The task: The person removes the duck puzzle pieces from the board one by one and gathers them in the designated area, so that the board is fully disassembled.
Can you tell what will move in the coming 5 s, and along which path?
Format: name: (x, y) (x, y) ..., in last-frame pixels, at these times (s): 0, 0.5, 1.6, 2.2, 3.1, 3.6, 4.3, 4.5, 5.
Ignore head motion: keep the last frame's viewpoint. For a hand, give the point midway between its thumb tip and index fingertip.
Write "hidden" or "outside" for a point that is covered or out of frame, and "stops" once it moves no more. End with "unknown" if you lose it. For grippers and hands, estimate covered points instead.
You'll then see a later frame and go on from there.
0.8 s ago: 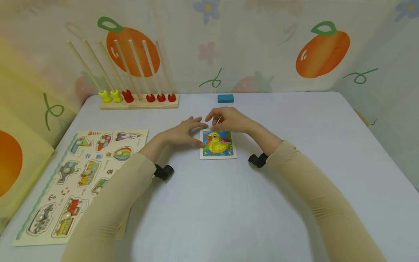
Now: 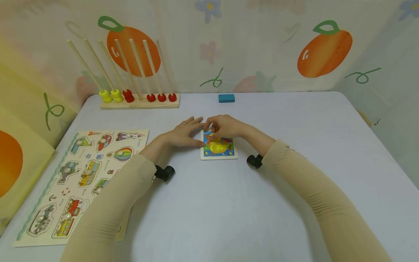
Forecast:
blue puzzle piece with orange duck beak: (208, 135) (207, 135) (207, 135) (208, 134) (212, 130) (226, 124) (248, 117) (250, 118) (254, 122)
right hand: (204, 135) (203, 136) (203, 135) (203, 134) (210, 127) (225, 121) (244, 114) (246, 114) (250, 119)

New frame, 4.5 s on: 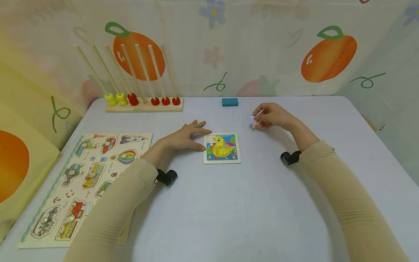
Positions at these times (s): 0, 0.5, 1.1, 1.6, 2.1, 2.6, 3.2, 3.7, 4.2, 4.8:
right hand: (249, 118) (253, 123) (253, 124) (253, 124) (255, 118) (243, 119) (226, 127) (216, 133) (214, 141) (214, 142)

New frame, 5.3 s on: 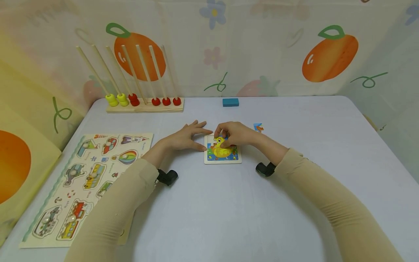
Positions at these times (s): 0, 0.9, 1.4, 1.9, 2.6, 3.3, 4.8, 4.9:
puzzle piece with yellow duck head: (221, 140) (222, 138) (221, 139) (221, 138) (221, 137) (226, 130) (272, 126) (272, 126)
right hand: (214, 142) (214, 141) (215, 140) (215, 137) (215, 135) (222, 126) (268, 122) (268, 122)

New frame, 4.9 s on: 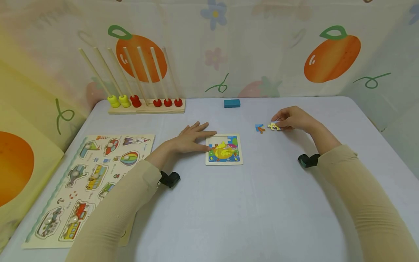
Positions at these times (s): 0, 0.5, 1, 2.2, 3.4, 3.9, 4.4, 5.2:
right hand: (270, 123) (269, 124) (269, 125) (260, 114) (230, 134) (226, 144) stops

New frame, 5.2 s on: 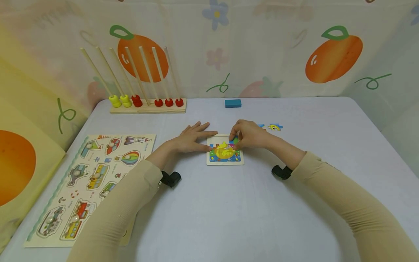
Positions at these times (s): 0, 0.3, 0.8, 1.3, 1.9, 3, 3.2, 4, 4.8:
blue corner puzzle piece with pink and green patches: (234, 141) (234, 140) (234, 137) (234, 134) (249, 127) (288, 123) (288, 125) (287, 127) (288, 128)
right hand: (227, 145) (227, 143) (227, 138) (227, 133) (243, 125) (281, 119) (283, 121) stops

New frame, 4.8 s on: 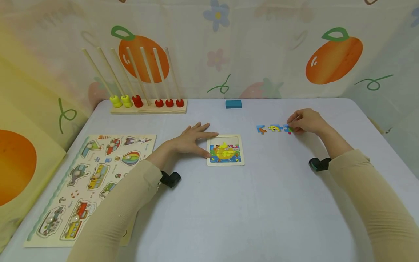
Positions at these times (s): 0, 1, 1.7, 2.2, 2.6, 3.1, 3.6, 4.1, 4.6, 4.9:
right hand: (284, 124) (258, 124) (233, 134) (219, 144) (217, 149) (216, 149) (216, 150) (216, 149) (216, 148) (215, 144)

